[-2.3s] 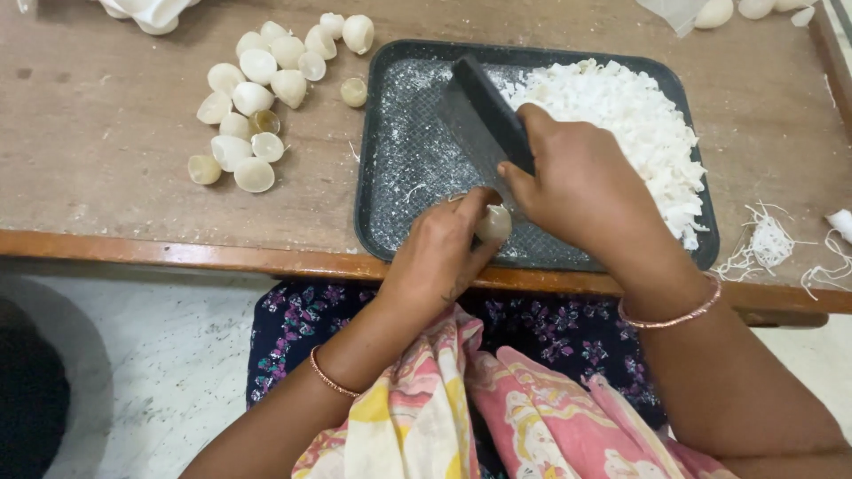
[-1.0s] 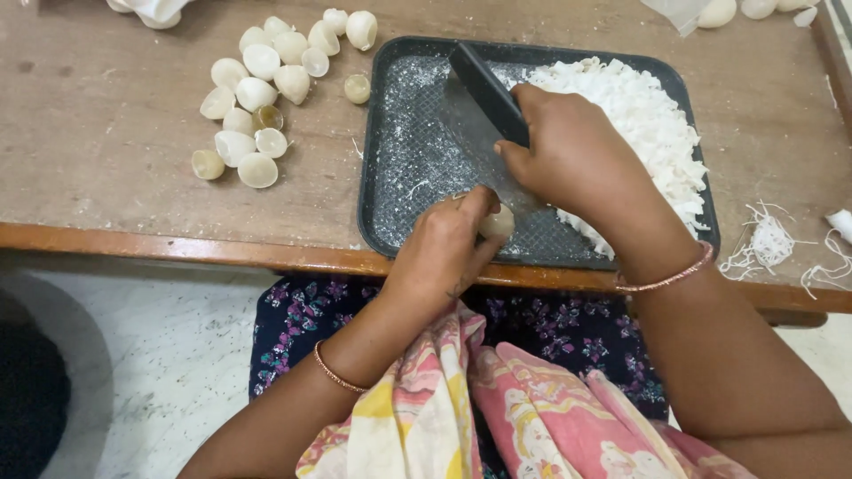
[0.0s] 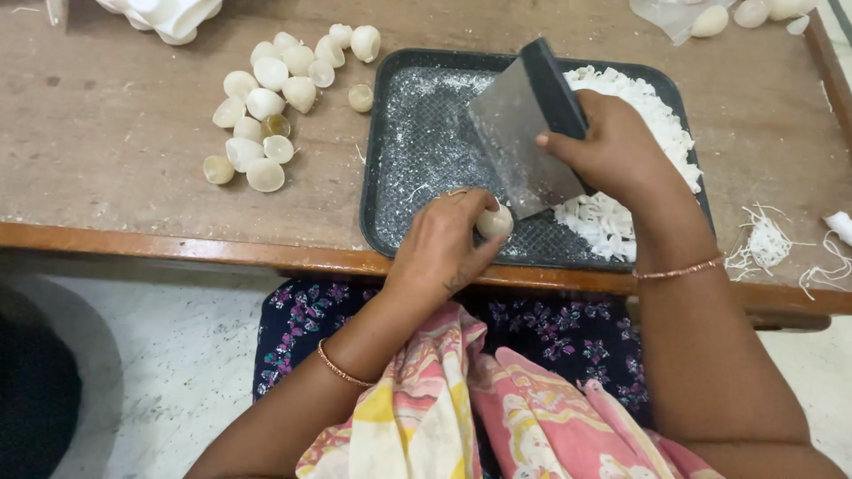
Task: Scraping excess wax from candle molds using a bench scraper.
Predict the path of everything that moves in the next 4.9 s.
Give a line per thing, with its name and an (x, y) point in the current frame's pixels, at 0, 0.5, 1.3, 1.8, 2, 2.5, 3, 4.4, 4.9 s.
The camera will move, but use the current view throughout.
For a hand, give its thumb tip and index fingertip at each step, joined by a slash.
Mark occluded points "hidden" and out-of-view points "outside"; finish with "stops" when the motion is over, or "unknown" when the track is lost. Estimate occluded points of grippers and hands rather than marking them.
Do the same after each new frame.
metal bench scraper with black handle: (527, 130) (508, 117) (453, 116) (556, 132) (564, 134) (547, 133) (584, 134) (558, 140) (532, 125)
left hand: (501, 237)/(490, 208) (498, 226)/(485, 212) (497, 230)/(483, 219) (506, 225)/(509, 183) (506, 214)/(508, 205) (491, 226)/(495, 217) (520, 219)/(522, 216) (485, 193)/(491, 177) (497, 230)/(500, 206)
right hand: (544, 144)/(559, 119) (521, 153)/(543, 126) (473, 152)/(487, 127) (566, 161)/(586, 142) (574, 163)/(594, 143) (557, 168)/(576, 150) (594, 166)/(616, 148) (567, 172)/(593, 158) (540, 161)/(568, 154)

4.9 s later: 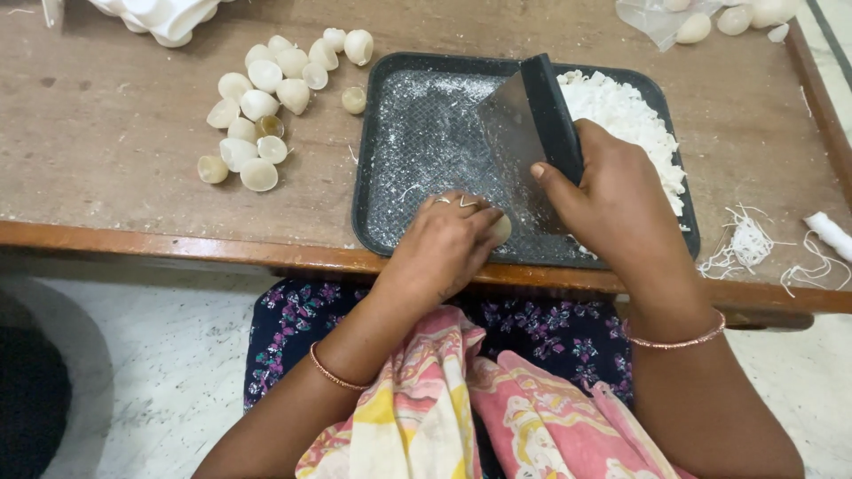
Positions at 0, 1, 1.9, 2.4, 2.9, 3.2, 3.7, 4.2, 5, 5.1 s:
metal bench scraper with black handle: (530, 133) (478, 123) (517, 145) (468, 128) (532, 126) (516, 138) (517, 139) (506, 142) stops
beige wax-coated candle mold: (497, 229) (488, 222) (487, 230) (486, 222) (482, 228) (486, 229) (482, 220) stops
left hand: (494, 237)/(497, 213) (495, 233)/(479, 228) (485, 245)/(476, 227) (491, 236)/(471, 228) (476, 238)/(484, 209) (484, 237)/(480, 218) (447, 200)/(464, 189) (450, 201)/(472, 206) (465, 211)/(474, 219) (463, 207)/(473, 217)
right hand: (537, 169)/(565, 163) (492, 148)/(516, 135) (527, 174)/(554, 166) (483, 161)/(502, 147) (543, 155)/(567, 153) (526, 173)/(552, 159) (529, 173)/(559, 155) (522, 178)/(550, 162) stops

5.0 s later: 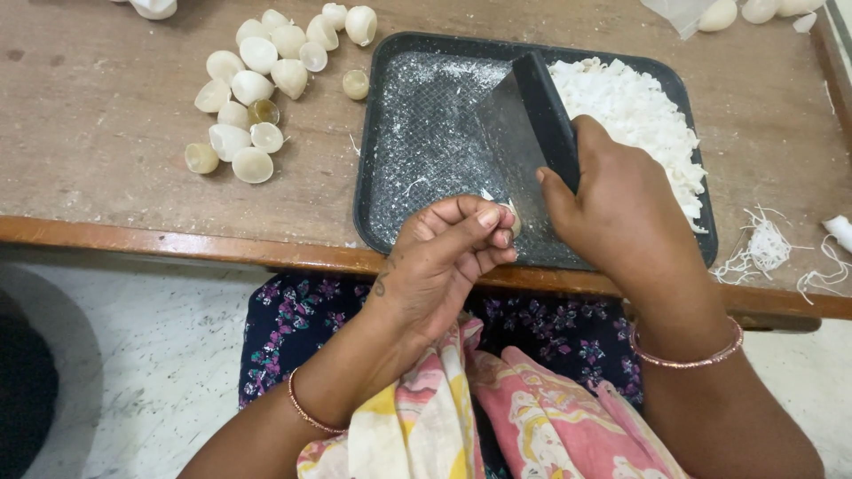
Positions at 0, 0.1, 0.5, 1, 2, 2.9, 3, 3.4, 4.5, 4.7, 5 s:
metal bench scraper with black handle: (527, 136) (528, 135) (526, 135) (528, 135) (536, 136) (512, 115) (526, 135) (515, 144) (531, 137) (507, 129) (469, 122)
left hand: (489, 211)/(498, 220) (487, 207)/(497, 218) (501, 215)/(505, 208) (474, 193)/(492, 213) (493, 238)/(499, 210) (493, 237)/(496, 218) (493, 236)/(497, 214) (499, 236)/(497, 217) stops
right hand: (544, 176)/(575, 161) (544, 176)/(574, 161) (543, 174)/(575, 159) (543, 174)/(576, 160) (548, 176)/(575, 151) (525, 140)/(547, 115) (543, 173)/(572, 147) (532, 183)/(558, 154) (544, 177)/(571, 150) (522, 171)/(549, 134) (488, 160)/(504, 130)

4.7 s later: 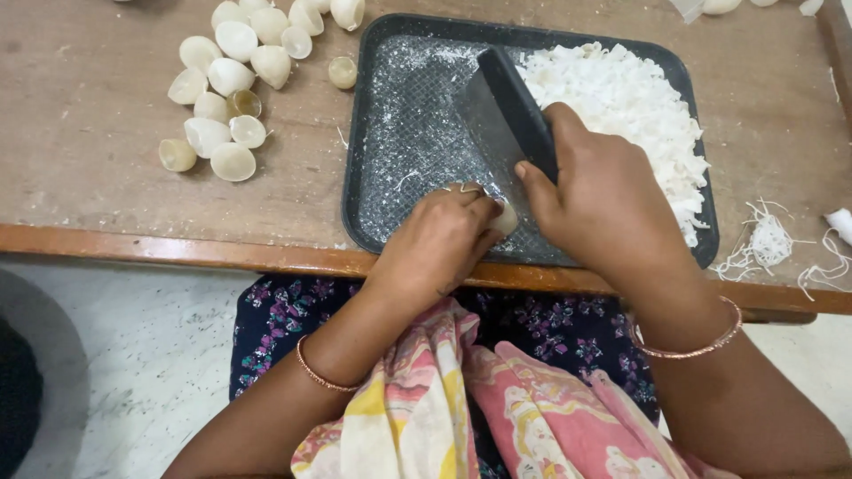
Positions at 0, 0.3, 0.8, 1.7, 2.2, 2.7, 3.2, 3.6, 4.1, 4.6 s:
metal bench scraper with black handle: (506, 125) (465, 118) (555, 122) (466, 109) (536, 131) (489, 128) (444, 123) (509, 158) (533, 138) (469, 143)
right hand: (522, 170)/(549, 131) (485, 157)/(503, 125) (564, 163)/(585, 135) (486, 142)/(503, 119) (547, 173)/(575, 145) (505, 169)/(534, 142) (471, 160)/(482, 124) (526, 196)/(544, 160) (546, 182)/(572, 162) (493, 187)/(510, 159)

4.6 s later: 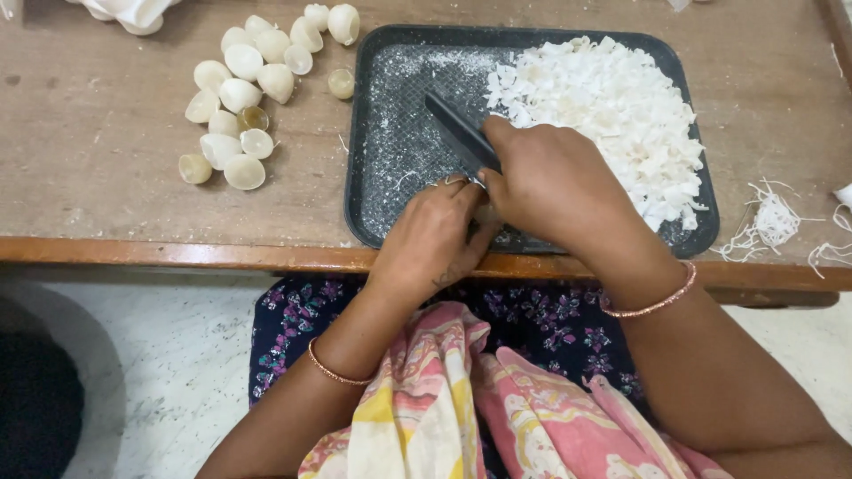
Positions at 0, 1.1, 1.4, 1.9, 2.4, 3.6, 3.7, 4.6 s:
metal bench scraper with black handle: (461, 138) (527, 133) (528, 132) (502, 131) (465, 120) (487, 112) (471, 113) (530, 121)
right hand: (486, 178)/(500, 151) (535, 168)/(554, 146) (534, 167)/(554, 152) (519, 174)/(549, 145) (484, 152)/(503, 123) (503, 151)/(529, 126) (492, 154)/(513, 121) (546, 155)/(565, 130)

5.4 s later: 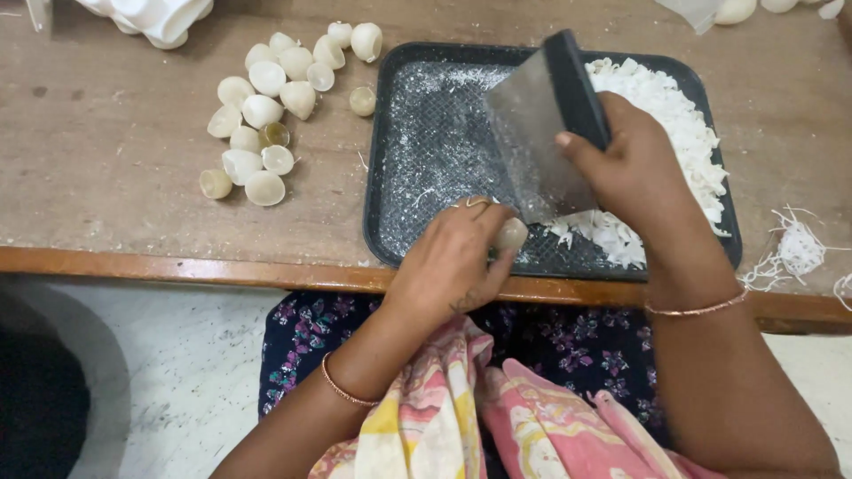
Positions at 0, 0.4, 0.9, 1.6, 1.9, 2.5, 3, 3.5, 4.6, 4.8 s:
metal bench scraper with black handle: (549, 128) (574, 151) (532, 141) (463, 139) (481, 151) (577, 170) (557, 165) (556, 165) (575, 155) (562, 166)
beige wax-coated candle mold: (510, 236) (511, 238) (508, 237) (511, 253) (516, 255) (518, 251) (516, 246) stops
left hand: (510, 249)/(508, 221) (517, 248)/(506, 224) (512, 248)/(497, 235) (516, 265)/(497, 253) (515, 272)/(501, 253) (519, 264)/(516, 232) (514, 259)/(509, 237) (520, 259)/(507, 243) (520, 259)/(517, 233) (523, 258)/(512, 237)
right hand: (562, 142)/(575, 121) (591, 178)/(605, 156) (544, 170)/(563, 155) (484, 179)/(499, 151) (502, 191)/(518, 157) (592, 202)/(599, 182) (568, 203)/(578, 190) (569, 201)/(583, 184) (581, 181)/(599, 163) (573, 201)/(590, 181)

